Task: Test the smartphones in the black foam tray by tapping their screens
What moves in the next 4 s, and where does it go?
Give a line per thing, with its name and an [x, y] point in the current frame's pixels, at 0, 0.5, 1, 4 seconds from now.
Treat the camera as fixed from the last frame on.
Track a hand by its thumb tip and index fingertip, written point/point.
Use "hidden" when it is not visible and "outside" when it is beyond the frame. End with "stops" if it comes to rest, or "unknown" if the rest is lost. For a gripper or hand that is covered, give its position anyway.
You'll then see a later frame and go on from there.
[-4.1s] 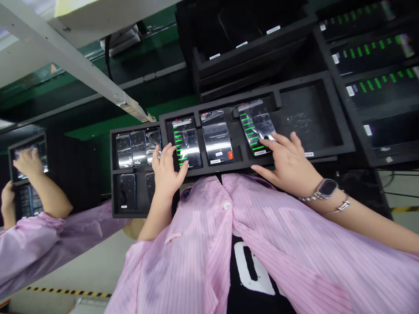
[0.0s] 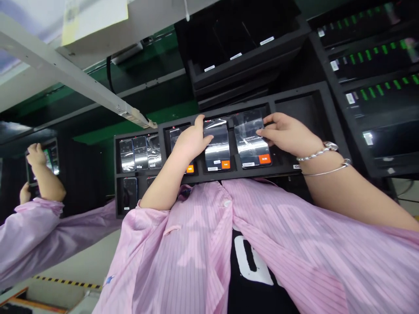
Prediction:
left hand: [213, 136]/[205, 116] [186, 182]/[178, 170] [196, 177]/[183, 163] unknown
right hand: [253, 133]/[259, 126] [263, 169]/[263, 149] [263, 165]/[270, 144] [252, 168]/[260, 147]

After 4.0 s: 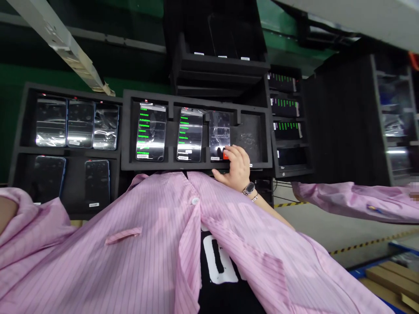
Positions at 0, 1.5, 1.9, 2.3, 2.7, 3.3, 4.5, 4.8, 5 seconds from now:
black foam tray with four slots: [200, 133] [200, 133] [200, 133] [200, 133] [200, 133] [200, 133] [200, 133] [216, 137] [229, 136]
smartphone with white labels: [190, 134] [190, 134] [190, 134] [190, 134] [190, 134] [190, 134] [190, 134] [191, 140] [200, 132]
right hand: [213, 169]/[223, 151] [213, 168]/[222, 151] [211, 174]/[222, 153] [216, 167]/[227, 147] [223, 164]/[234, 147] [218, 165]/[226, 150] [205, 167]/[207, 149] [259, 153]/[267, 151] unknown

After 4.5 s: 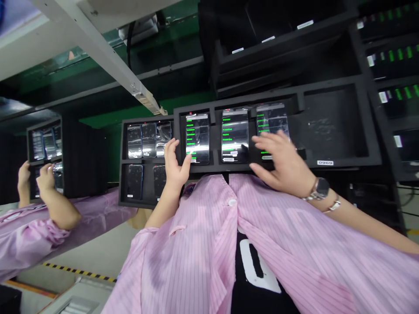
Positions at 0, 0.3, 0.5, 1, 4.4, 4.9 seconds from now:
black foam tray with four slots: [268, 130] [266, 128] [281, 124] [268, 132] outside outside
smartphone with white labels: [235, 135] [234, 137] [242, 128] [235, 137] outside outside
left hand: [189, 156]/[178, 140] [180, 170]/[174, 149] [151, 162]/[168, 136] [205, 174]/[194, 151] [256, 99]/[256, 83] [198, 122]/[199, 114]
right hand: [252, 163]/[254, 143] [344, 138]/[364, 133] unknown

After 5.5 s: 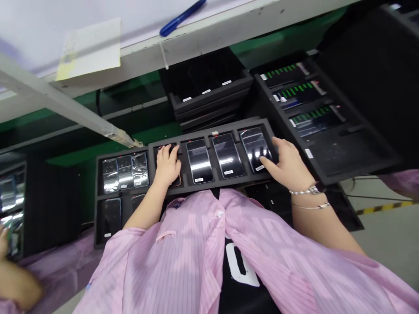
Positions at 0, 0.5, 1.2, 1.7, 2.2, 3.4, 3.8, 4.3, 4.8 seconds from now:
left hand: [179, 161]/[178, 146] [204, 158]/[202, 141] [234, 146]/[243, 135] [203, 178]/[198, 165] [203, 191]/[196, 177] [182, 177]/[166, 167] [206, 177]/[193, 161] [203, 176]/[185, 158] [183, 187]/[174, 178]
right hand: [264, 160]/[274, 140] [246, 159]/[257, 145] [244, 157]/[252, 139] [248, 172]/[246, 164] [238, 175]/[238, 168] [232, 175]/[233, 162] [221, 177]/[219, 162] [241, 166]/[242, 151] [219, 188]/[216, 173]

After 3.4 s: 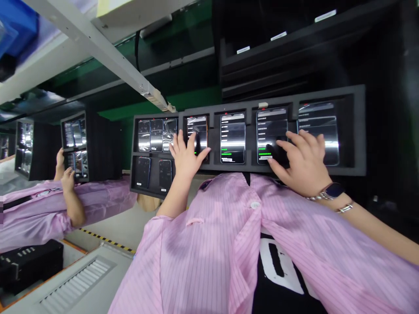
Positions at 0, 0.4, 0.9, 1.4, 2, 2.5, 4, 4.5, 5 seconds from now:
left hand: [209, 148]/[195, 134] [236, 154]/[227, 133] [234, 153]/[218, 129] [209, 158]/[200, 148] [210, 157]/[203, 148] [210, 157]/[203, 148] [198, 156]/[192, 145] [213, 165]/[201, 151] [272, 184]/[276, 153]
right hand: [271, 159]/[277, 144] [255, 158]/[258, 140] [287, 151]/[298, 132] [248, 169]/[250, 153] [251, 166]/[252, 151] [248, 168]/[242, 159] outside unknown

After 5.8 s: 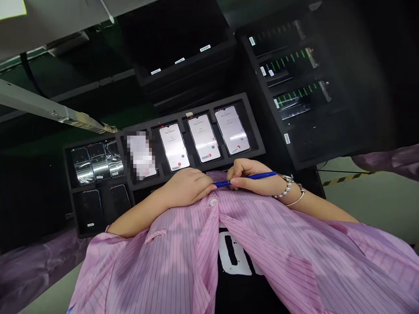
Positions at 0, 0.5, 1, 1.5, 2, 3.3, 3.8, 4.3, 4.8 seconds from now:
blue pen: [247, 178] [272, 146] [264, 148] [234, 155] [202, 169] [165, 172] [187, 169] outside outside
blue pen cap: [220, 184] [182, 167] [171, 170] [169, 175] [160, 179] [137, 189] [155, 183] outside outside
left hand: [217, 187]/[207, 188] [178, 170]/[180, 175] [169, 174]/[173, 176] [166, 179]/[170, 180] [159, 183]/[163, 181] [142, 191]/[146, 186] [160, 185]/[164, 177] outside/[99, 12] [97, 70]/[68, 15]
right hand: [231, 180]/[241, 180] [252, 143]/[263, 147] [238, 148]/[247, 151] [222, 155]/[231, 157] [192, 168]/[200, 169] [160, 171]/[166, 172] [168, 173]/[183, 171] [207, 133]/[207, 127] [245, 135]/[243, 131]

